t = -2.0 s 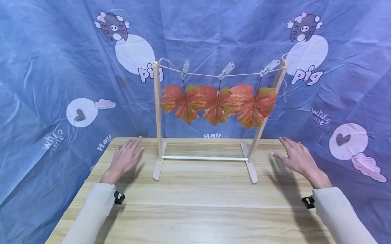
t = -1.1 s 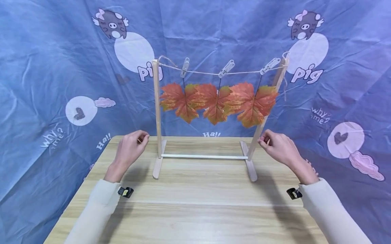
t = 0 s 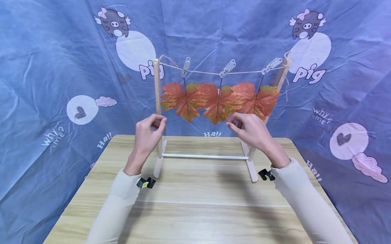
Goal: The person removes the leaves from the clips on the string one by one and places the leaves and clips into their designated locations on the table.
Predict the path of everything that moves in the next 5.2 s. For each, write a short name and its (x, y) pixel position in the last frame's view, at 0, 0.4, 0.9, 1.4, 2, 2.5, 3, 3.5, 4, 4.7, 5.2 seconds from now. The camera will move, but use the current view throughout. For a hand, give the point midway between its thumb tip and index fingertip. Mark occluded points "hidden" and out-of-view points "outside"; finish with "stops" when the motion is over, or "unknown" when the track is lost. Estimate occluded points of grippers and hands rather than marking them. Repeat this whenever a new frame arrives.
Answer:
orange maple leaf: (186, 102) (186, 102) (186, 102) (186, 102) (186, 102) (188, 103) (186, 104) (185, 104) (187, 106) (180, 108) (174, 112)
white plastic clothespin: (186, 66) (186, 66) (186, 66) (186, 66) (186, 66) (187, 68) (186, 68) (186, 68) (189, 63) (194, 57) (200, 60)
left hand: (168, 120) (171, 112) (174, 100) (178, 88) (184, 77) (189, 78) (188, 78) (187, 78) (188, 80) (180, 82) (174, 85)
right hand: (231, 125) (221, 115) (210, 98) (200, 83) (191, 57) (187, 59) (188, 61) (191, 60) (193, 55) (197, 49) (203, 52)

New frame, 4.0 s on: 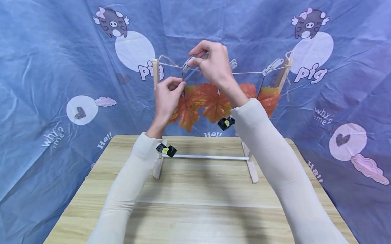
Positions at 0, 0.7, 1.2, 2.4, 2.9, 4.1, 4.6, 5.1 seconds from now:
orange maple leaf: (186, 106) (180, 108) (174, 113) (170, 127) (173, 135) (183, 152) (188, 159) (192, 165)
white plastic clothespin: (189, 64) (194, 57) (199, 60) (222, 74) (227, 83) (244, 108) (252, 119) (260, 130)
left hand: (188, 80) (180, 82) (173, 85) (167, 101) (169, 109) (176, 129) (179, 138) (181, 145)
right hand: (192, 56) (196, 49) (202, 52) (227, 67) (233, 78) (251, 108) (258, 120) (268, 131)

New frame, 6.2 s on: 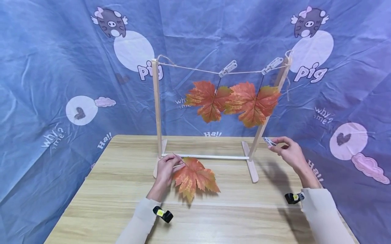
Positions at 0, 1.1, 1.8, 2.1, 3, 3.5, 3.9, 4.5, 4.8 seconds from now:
white plastic clothespin: (269, 142) (270, 156) (268, 159) stops
left hand: (183, 159) (183, 169) (183, 170) (182, 170) (183, 161) (186, 152) (190, 145) (195, 132) (202, 126)
right hand: (276, 144) (276, 159) (275, 161) (276, 161) (273, 145) (262, 140) (256, 137) (247, 127) (242, 120)

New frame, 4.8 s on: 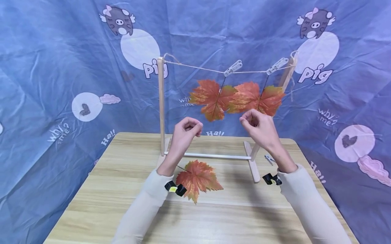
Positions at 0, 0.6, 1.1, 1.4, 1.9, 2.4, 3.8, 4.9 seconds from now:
left hand: (205, 125) (213, 114) (221, 102) (223, 92) (225, 79) (227, 74) (230, 77) (222, 76)
right hand: (246, 119) (244, 104) (243, 87) (245, 74) (246, 58) (239, 59) (240, 62) (245, 55)

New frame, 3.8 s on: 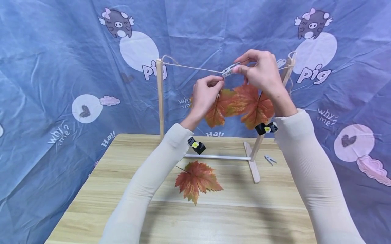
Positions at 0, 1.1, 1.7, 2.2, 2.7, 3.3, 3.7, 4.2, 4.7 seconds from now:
orange maple leaf: (217, 106) (213, 108) (208, 111) (204, 116) (199, 119) (199, 128) (200, 133) (201, 138) (204, 144)
white plastic clothespin: (231, 70) (235, 63) (241, 63) (245, 68) (250, 74) (253, 86) (257, 93) (263, 101) (268, 109)
left hand: (229, 78) (221, 78) (215, 81) (209, 85) (202, 89) (200, 98) (199, 105) (198, 111) (199, 118)
right hand: (239, 63) (243, 57) (248, 57) (253, 64) (257, 69) (260, 83) (265, 90) (271, 101) (276, 109)

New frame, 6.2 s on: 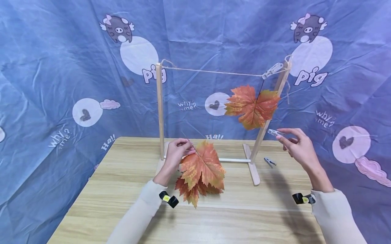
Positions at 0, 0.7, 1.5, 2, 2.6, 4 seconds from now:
orange maple leaf: (203, 165) (202, 171) (204, 179) (203, 181) stops
white plastic clothespin: (275, 134) (276, 144) (269, 160) (266, 164) (263, 166) (263, 166)
left hand: (195, 144) (194, 151) (195, 160) (193, 165) (193, 168) (188, 168)
right hand: (284, 134) (284, 146) (276, 163) (272, 169) (270, 171) (273, 168)

